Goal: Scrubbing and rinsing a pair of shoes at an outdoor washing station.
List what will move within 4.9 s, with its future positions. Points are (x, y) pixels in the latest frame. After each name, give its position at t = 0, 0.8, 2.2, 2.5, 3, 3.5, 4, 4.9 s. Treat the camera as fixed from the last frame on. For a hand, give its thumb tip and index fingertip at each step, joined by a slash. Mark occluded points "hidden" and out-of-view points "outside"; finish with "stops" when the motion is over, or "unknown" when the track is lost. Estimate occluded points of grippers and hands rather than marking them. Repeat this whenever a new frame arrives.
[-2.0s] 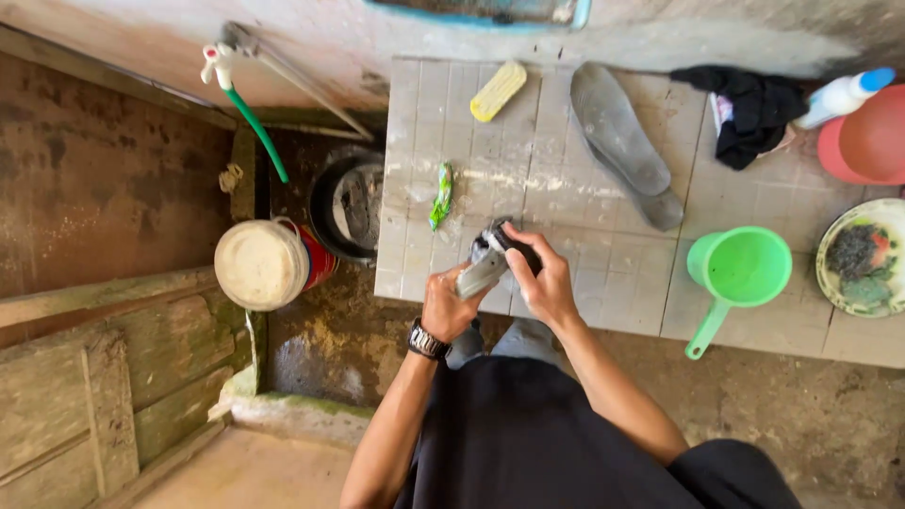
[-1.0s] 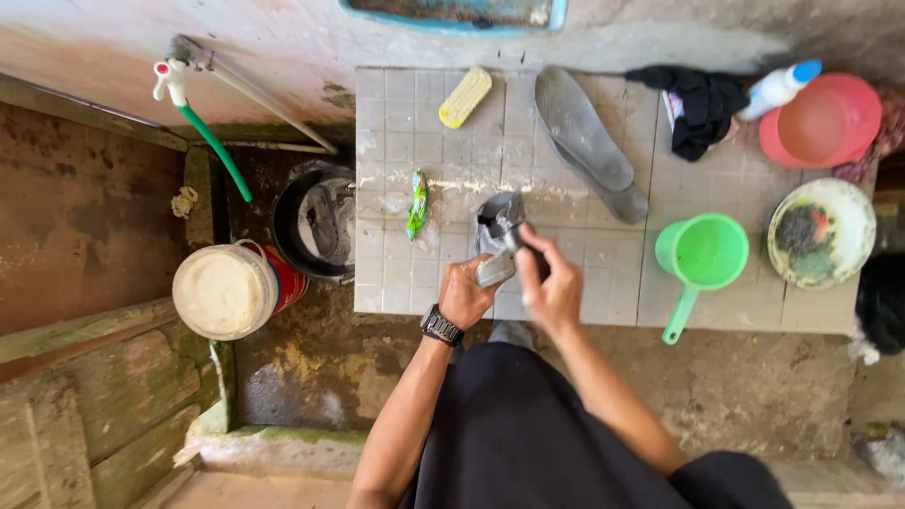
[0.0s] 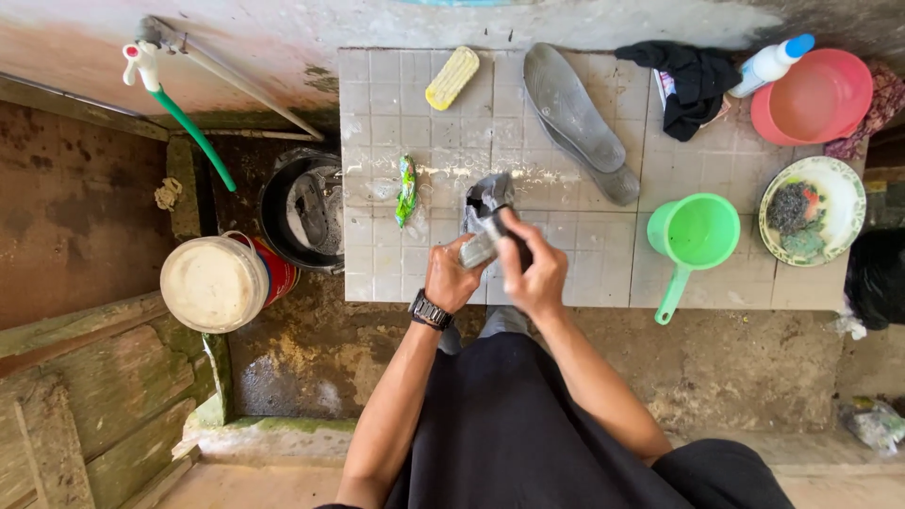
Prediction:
grey clog shoe: (485, 218) (521, 232) (511, 242) (507, 239) (505, 223) (507, 248) (503, 249) (531, 232)
black scrub brush: (511, 239) (566, 200) (579, 169) (590, 176) (512, 257) (561, 203) (543, 234) (574, 208)
left hand: (491, 255)/(489, 243) (528, 248)/(507, 213) (523, 257)/(514, 235) (512, 260)/(488, 233) (503, 249)/(496, 215) (502, 261)/(510, 236) (505, 261)/(508, 236) (540, 244)/(526, 216)
right hand: (502, 240)/(506, 215) (546, 203)/(561, 178) (569, 168)/(580, 142) (597, 175)/(599, 150) (517, 249)/(520, 223) (547, 214)/(552, 191) (533, 244)/(535, 221) (575, 210)/(578, 182)

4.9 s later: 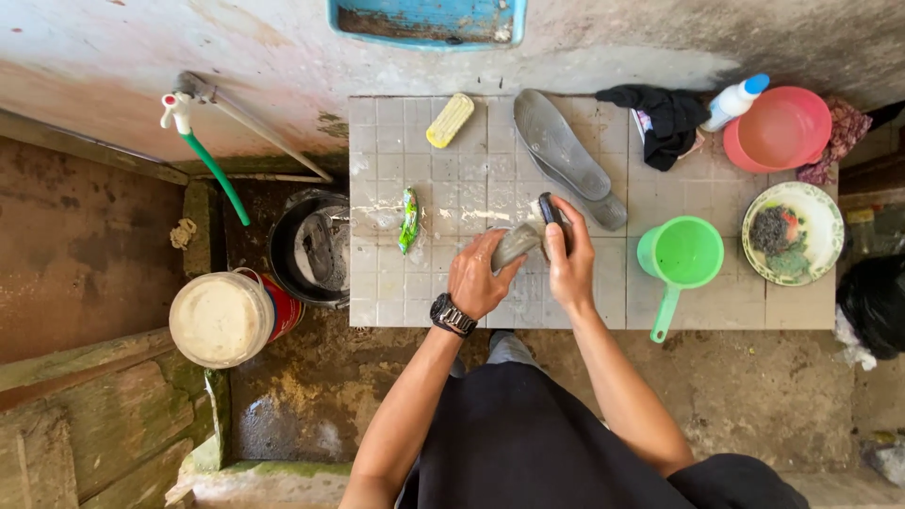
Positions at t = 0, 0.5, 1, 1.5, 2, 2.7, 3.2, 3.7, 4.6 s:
grey clog shoe: (515, 246) (497, 255) (505, 260) (507, 245) (496, 236) (479, 247) (476, 243) (480, 245) (468, 249)
black scrub brush: (553, 223) (535, 257) (549, 239) (549, 230) (504, 267) (477, 287) (462, 288) (484, 266) (487, 249)
left hand: (523, 257)/(509, 232) (520, 270)/(515, 251) (524, 268)/(518, 256) (520, 265)/(505, 243) (487, 275)/(485, 249) (465, 297)/(462, 281) (453, 295)/(458, 288) (468, 294)/(465, 275) (459, 292)/(452, 276)
right hand: (553, 225)/(555, 200) (525, 262)/(527, 234) (538, 252)/(537, 226) (554, 233)/(554, 208) (502, 265)/(507, 244) (481, 283)/(482, 266) (464, 282)/(465, 261) (478, 269)/(478, 252) (481, 249)/(482, 231)

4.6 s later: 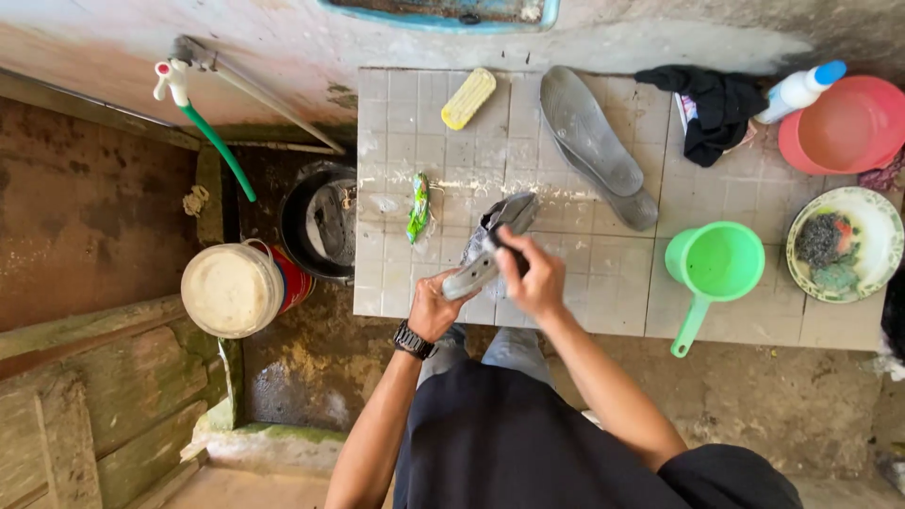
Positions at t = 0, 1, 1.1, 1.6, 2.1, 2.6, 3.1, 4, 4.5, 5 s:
grey clog shoe: (488, 247) (494, 211) (497, 213) (498, 205) (508, 202) (502, 210) (496, 220) stops
black scrub brush: (509, 250) (575, 233) (565, 233) (551, 204) (474, 244) (507, 194) (500, 225) (498, 220) (479, 255) (554, 181)
left hand: (476, 292)/(469, 274) (530, 264)/(484, 220) (527, 260)/(498, 224) (480, 252)/(440, 213) (473, 271)/(451, 227) (495, 254)/(465, 218) (477, 269)/(452, 230) (476, 267)/(450, 227) (475, 271)/(451, 230) (480, 274)/(454, 231)
right hand: (502, 250)/(505, 231) (584, 229)/(579, 213) (570, 230)/(575, 214) (547, 205)/(568, 181) (465, 245)/(467, 223) (500, 191)/(506, 175) (487, 231)/(484, 211) (481, 220)/(486, 207) (488, 252)/(486, 237) (543, 177)/(548, 165)

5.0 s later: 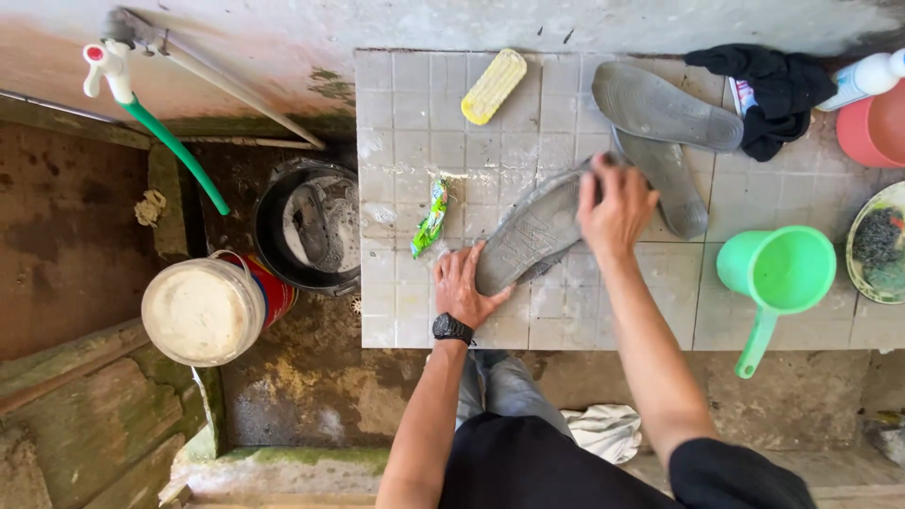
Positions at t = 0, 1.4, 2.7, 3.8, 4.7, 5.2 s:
black scrub brush: (602, 181) (521, 262) (539, 237) (515, 260) (592, 178) (517, 239)
right hand: (589, 176)/(596, 162) (501, 269)/(499, 250) (533, 236)/(530, 218) (499, 266)/(499, 248) (557, 185)/(562, 189) (498, 234)/(503, 229)

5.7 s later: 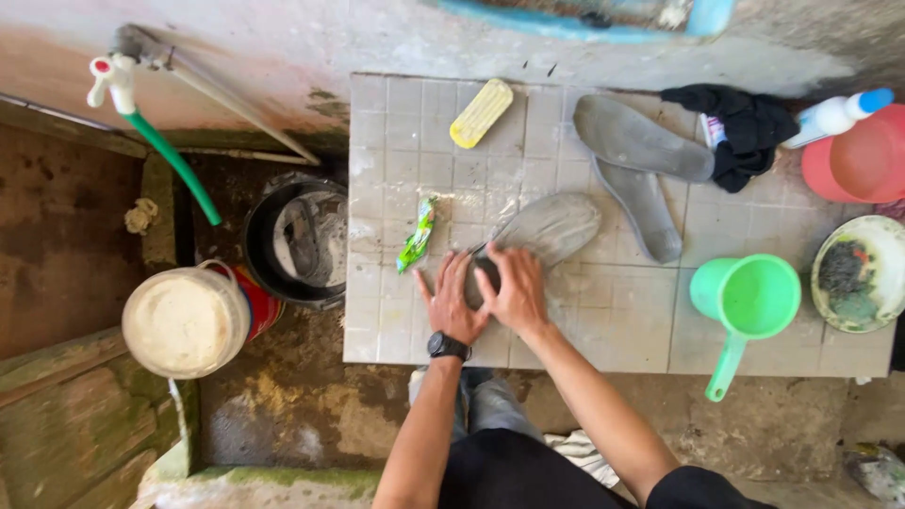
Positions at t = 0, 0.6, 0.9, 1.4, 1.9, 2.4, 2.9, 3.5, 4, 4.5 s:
grey clog shoe: (537, 238) (524, 252) (518, 252) (528, 248) (544, 246) (540, 251) (546, 242) (542, 257) (558, 274) (560, 266)
black scrub brush: (488, 271) (578, 218) (561, 222) (558, 234) (507, 265) (617, 202) (518, 256) (574, 272) (619, 288) (543, 314)
left hand: (496, 291)/(468, 256) (495, 291)/(473, 263) (496, 289)/(473, 260) (500, 291)/(477, 263) (495, 292)/(476, 261) (497, 293)/(479, 264) (493, 290)/(479, 259) (511, 310)/(481, 267) (504, 326)/(525, 298) (516, 331)/(516, 304)
right hand: (484, 263)/(498, 240) (541, 223)/(550, 210) (536, 226)/(545, 211) (538, 228)/(545, 224) (491, 274)/(496, 257) (604, 197)/(614, 193) (504, 263)/(510, 247) (578, 272)/(578, 257) (645, 279)/(628, 256) (527, 314)/(531, 297)

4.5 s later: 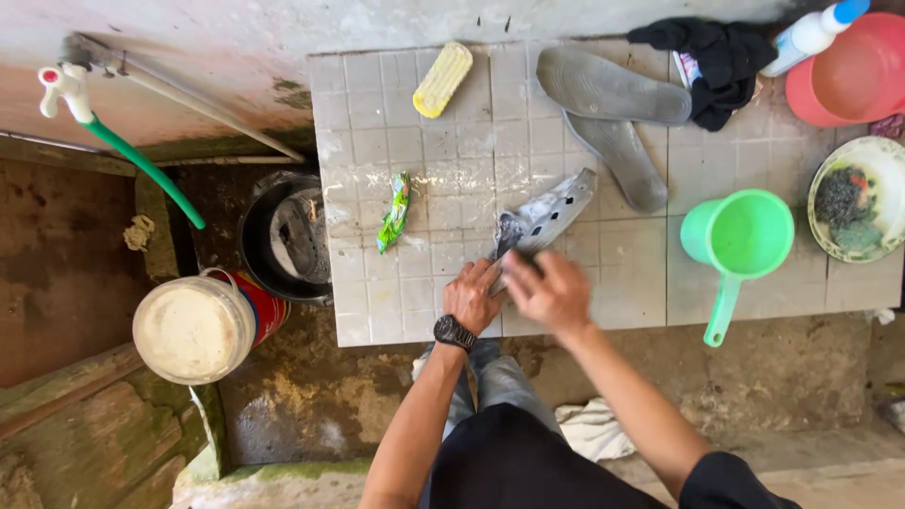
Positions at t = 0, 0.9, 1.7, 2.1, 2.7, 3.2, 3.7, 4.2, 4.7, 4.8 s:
grey clog shoe: (542, 222) (538, 226) (534, 233) (528, 234) (529, 241) (526, 237) (517, 247) (519, 238) (525, 246) (526, 244)
black scrub brush: (525, 267) (517, 266) (525, 275) (532, 258) (583, 198) (576, 210) (535, 256) (497, 301) (498, 308) (522, 276)
left hand: (505, 292)/(502, 265) (506, 282)/(492, 266) (510, 296)/(501, 288) (512, 299)/(501, 286) (512, 301)/(503, 293) (513, 296)/(501, 293) (509, 310)/(497, 301) (505, 304)/(496, 301) (504, 309)/(496, 302) (510, 313)/(496, 305)
right hand: (509, 269)/(510, 250) (508, 258)/(511, 244) (513, 268)/(515, 254) (517, 255)/(524, 240) (569, 186)/(580, 177) (564, 199)/(571, 189) (520, 247)/(526, 230) (488, 296)/(489, 274) (491, 300)/(493, 280) (510, 277)/(512, 260)

